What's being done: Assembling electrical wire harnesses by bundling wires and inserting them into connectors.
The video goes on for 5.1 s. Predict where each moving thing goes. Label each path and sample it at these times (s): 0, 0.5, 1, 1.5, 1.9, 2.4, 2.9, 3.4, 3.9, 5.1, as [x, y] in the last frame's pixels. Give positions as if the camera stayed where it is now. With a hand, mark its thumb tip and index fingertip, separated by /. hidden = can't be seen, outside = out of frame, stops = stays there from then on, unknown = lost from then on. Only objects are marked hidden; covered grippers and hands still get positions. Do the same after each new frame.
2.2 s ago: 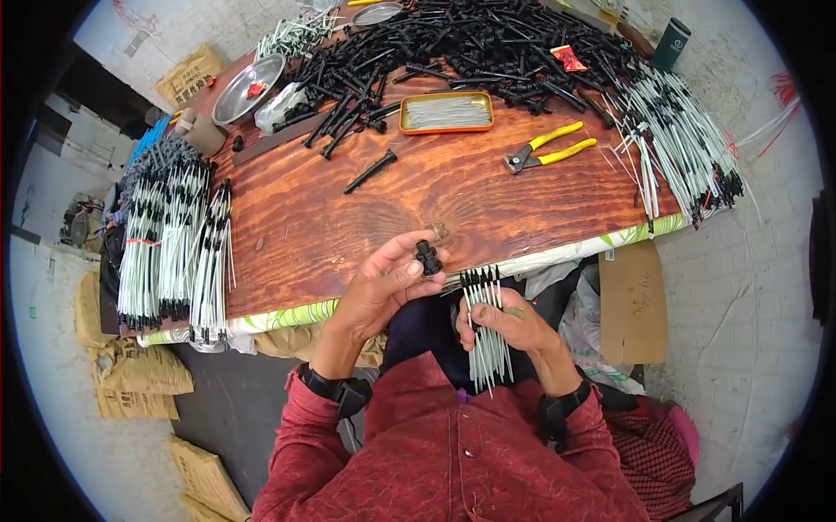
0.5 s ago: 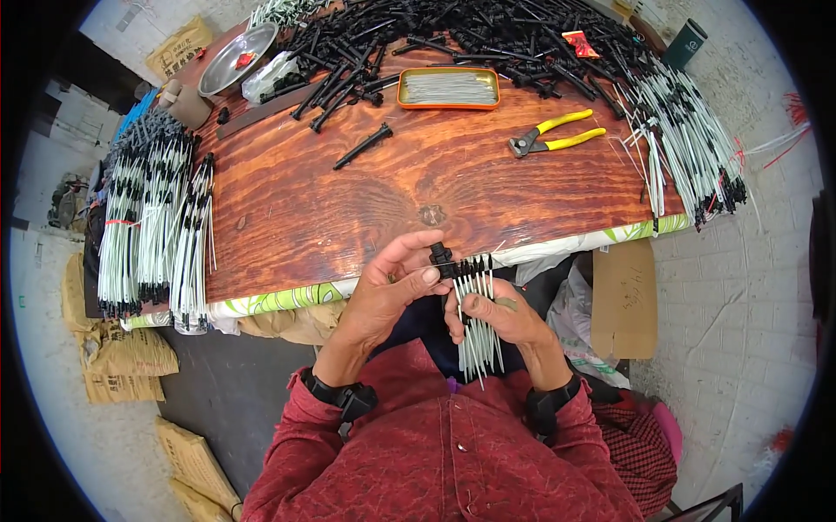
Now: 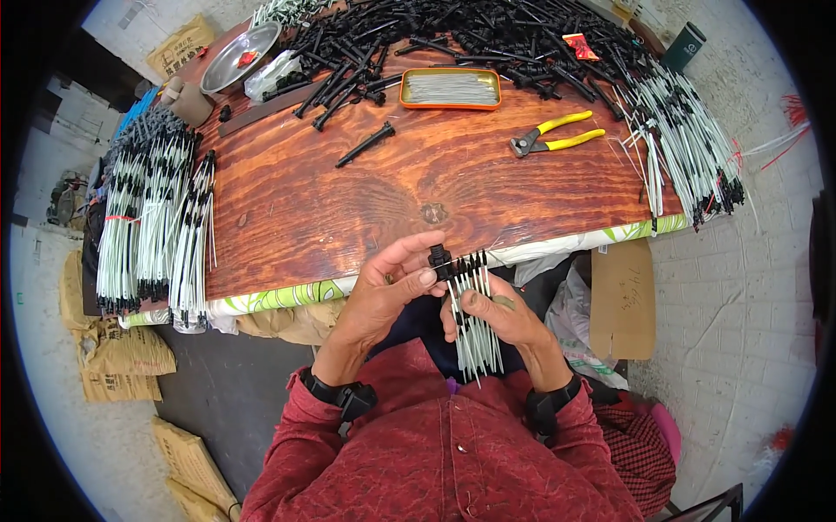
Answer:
black plastic connector hub: [440, 261] [448, 257] [448, 262] [434, 262] [436, 264] [437, 266] [440, 265] [441, 269] [444, 270] [418, 262]
bundle of white black-tipped wires: [475, 315] [476, 311] [475, 313] [480, 317] [482, 318] [479, 318] [479, 317] [477, 319] [478, 317] [458, 317]
left hand: [433, 276]/[440, 236] [437, 277]/[445, 232] [439, 279]/[444, 238] [425, 275]/[435, 237] [423, 274]/[436, 238] [427, 278]/[438, 240] [429, 277]/[438, 241] [430, 281]/[440, 245] [443, 302]/[447, 244] [429, 284]/[424, 237]
right hand: [470, 291]/[443, 295] [474, 288]/[448, 290] [479, 289]/[451, 295] [484, 296]/[458, 309] [481, 297]/[451, 301] [479, 295]/[450, 309] [475, 296]/[446, 305] [475, 297]/[444, 301] [473, 302]/[444, 292] [443, 296]/[422, 281]

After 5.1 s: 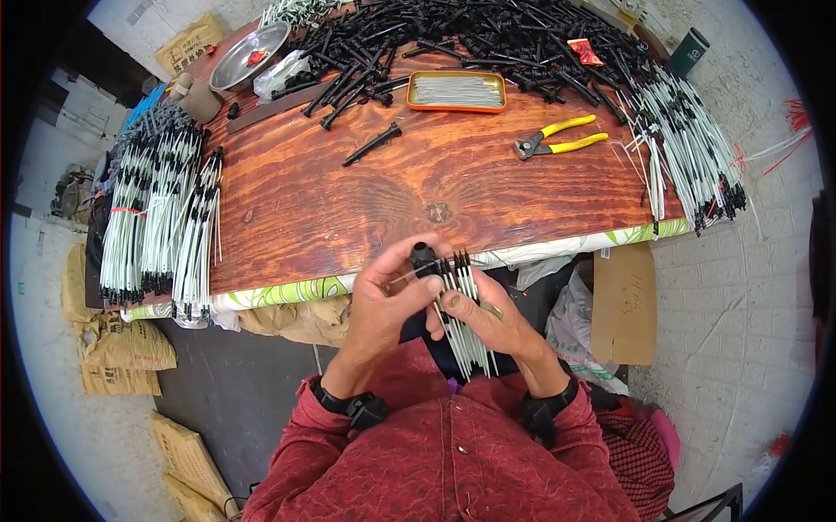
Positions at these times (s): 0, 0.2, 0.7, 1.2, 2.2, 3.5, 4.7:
black plastic connector hub: [425, 260] [366, 231] [342, 256] [354, 258] [358, 269] [365, 263] [353, 288]
bundle of white black-tipped wires: [462, 316] [422, 295] [379, 313] [385, 314] [386, 321] [391, 321] [383, 329]
left hand: [435, 281]/[431, 235] [380, 257]/[372, 204] [343, 275]/[338, 236] [350, 277]/[355, 238] [351, 291]/[363, 251] [359, 287]/[359, 253] [347, 308]/[353, 270]
right hand: [448, 294]/[428, 279] [397, 274]/[381, 252] [361, 287]/[347, 270] [371, 285]/[362, 281] [379, 297]/[382, 304] [380, 294]/[390, 306] [373, 311]/[386, 318]

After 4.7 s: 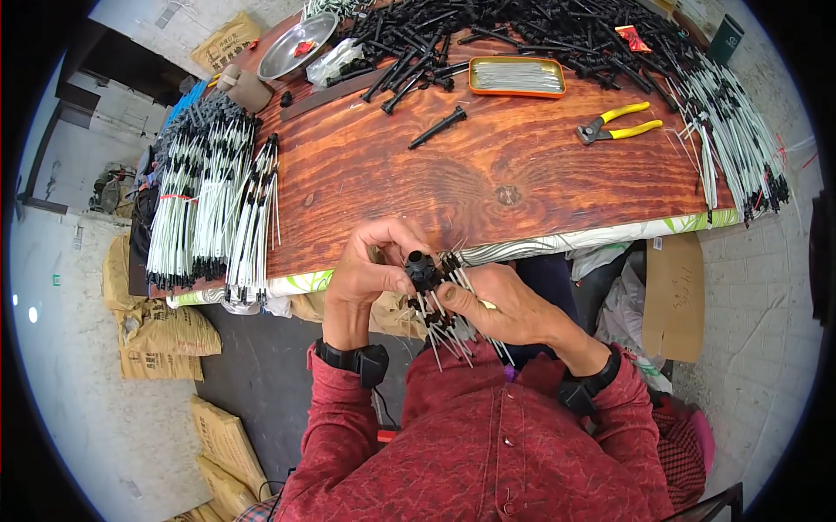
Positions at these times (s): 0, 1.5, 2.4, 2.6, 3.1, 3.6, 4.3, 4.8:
black plastic connector hub: [421, 270] [429, 273] [411, 244] [406, 241] [411, 250] [417, 240] [441, 233] [445, 235]
bundle of white black-tipped wires: [449, 312] [450, 310] [447, 298] [441, 294] [442, 295] [443, 292] [459, 305] [462, 304]
left hand: [414, 290]/[420, 253] [417, 289]/[405, 213] [424, 264]/[412, 228] [419, 260]/[407, 230] [422, 275]/[419, 236] [424, 263]/[422, 222] [442, 248]/[447, 210] [447, 252]/[452, 216]
right hand: [442, 293]/[449, 302] [442, 300]/[443, 288] [429, 281]/[434, 264] [431, 280]/[438, 262] [439, 273]/[440, 262] [438, 270]/[449, 264] [459, 275]/[456, 272] [466, 272]/[469, 269]

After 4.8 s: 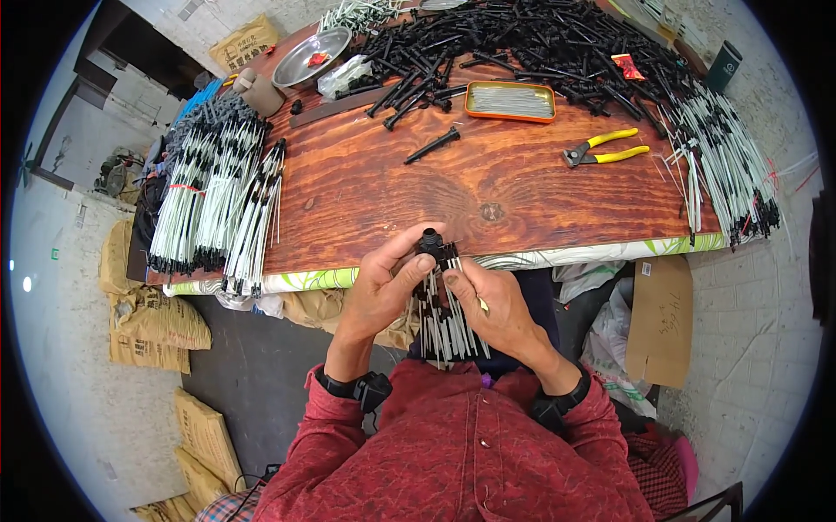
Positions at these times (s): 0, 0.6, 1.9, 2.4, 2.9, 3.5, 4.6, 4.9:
black plastic connector hub: [431, 243] [431, 245] [391, 244] [383, 241] [387, 238] [404, 231] [411, 229] [412, 229]
bundle of white black-tipped wires: [443, 308] [444, 308] [419, 310] [420, 309] [407, 307] [413, 304] stops
yellow-handled cutting pliers: [600, 150] [600, 150] [600, 150] [600, 150] [604, 153] [500, 245] [467, 238] [464, 241]
left hand: [431, 258]/[439, 226] [433, 258]/[438, 228] [392, 259]/[405, 224] [383, 252]/[398, 223] [383, 252]/[410, 222] [402, 245]/[427, 220] [413, 245]/[429, 218] [414, 245]/[429, 219]
right hand: [448, 278]/[453, 277] [446, 279]/[454, 278] [416, 298]/[428, 270] [463, 273]/[467, 239] [625, 166]/[617, 150] [518, 263]/[514, 247] [527, 248]/[498, 222] [521, 251]/[497, 224]

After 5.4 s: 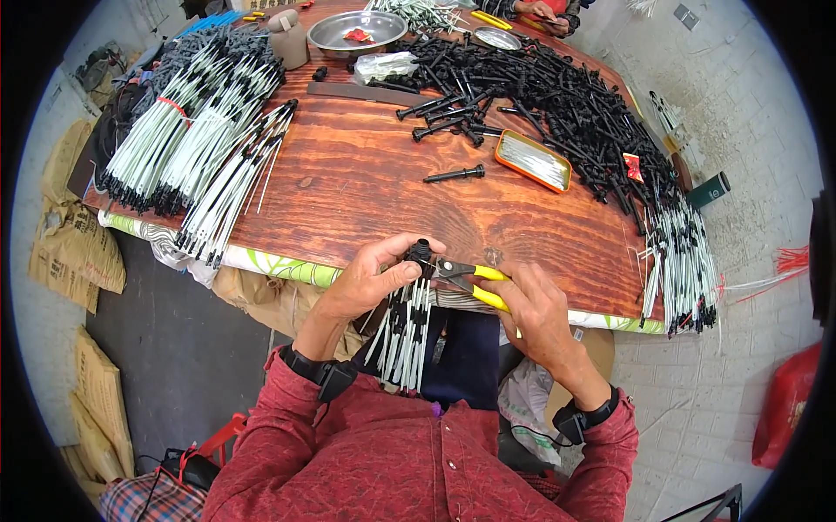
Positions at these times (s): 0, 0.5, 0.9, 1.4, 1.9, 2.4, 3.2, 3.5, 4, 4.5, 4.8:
black plastic connector hub: [421, 253] [420, 253] [417, 261] [422, 279] [424, 299] [420, 304] [416, 258] [413, 255] [401, 247] stops
bundle of white black-tipped wires: [405, 328] [404, 327] [401, 332] [401, 339] [404, 345] [402, 349] [415, 335] [418, 334] [407, 324] stops
yellow-handled cutting pliers: [472, 281] [473, 279] [468, 291] [471, 303] [472, 316] [471, 319] [551, 255] stops
left hand: [424, 270]/[439, 249] [424, 269]/[439, 250] [417, 277]/[436, 259] [409, 291]/[444, 283] [406, 306]/[443, 306] [397, 311]/[443, 311] [410, 274]/[435, 249] [414, 271]/[428, 243] [402, 258]/[414, 234] [399, 254]/[412, 231] [396, 254]/[409, 232]
right hand: [507, 306]/[491, 280] [507, 298]/[492, 273] [481, 311]/[480, 290] [481, 322]/[481, 304] [487, 332]/[478, 316] [489, 337]/[479, 319] [555, 277]/[560, 259] [432, 317]/[441, 299] [412, 297]/[407, 297] [409, 289]/[416, 290] [407, 287]/[419, 292]

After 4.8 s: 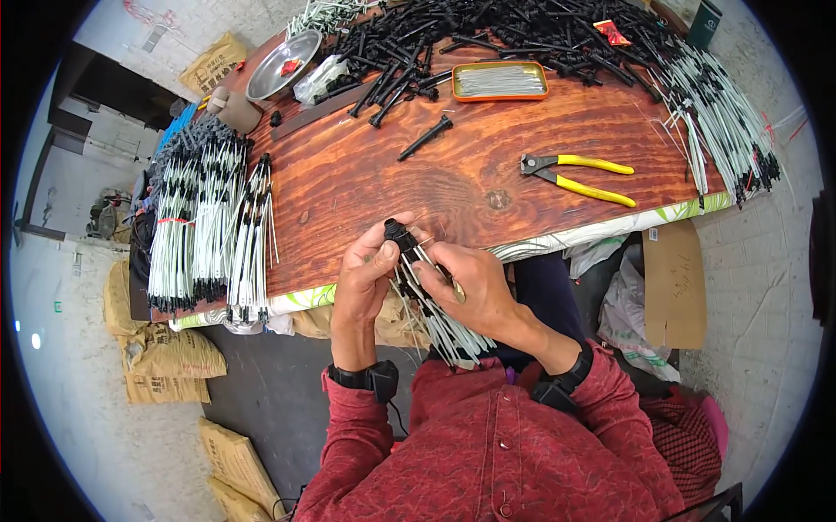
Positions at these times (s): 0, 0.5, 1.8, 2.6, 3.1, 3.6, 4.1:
black plastic connector hub: [396, 232] [397, 235] [400, 252] [390, 264] stops
bundle of white black-tipped wires: [438, 307] [438, 309] [432, 322] [430, 324] [422, 323] [410, 318] [418, 318]
left hand: [392, 244]/[406, 215] [391, 248]/[405, 218] [419, 268]/[421, 236] [402, 285]/[406, 251] [403, 285]/[416, 248] [397, 290]/[410, 256] [407, 277]/[411, 251]
right hand: [421, 269]/[437, 268] [426, 265]/[442, 270] [428, 281]/[438, 280] [428, 293]/[433, 292] [425, 297]/[432, 300] [421, 308]/[426, 305] [420, 293]/[424, 289]

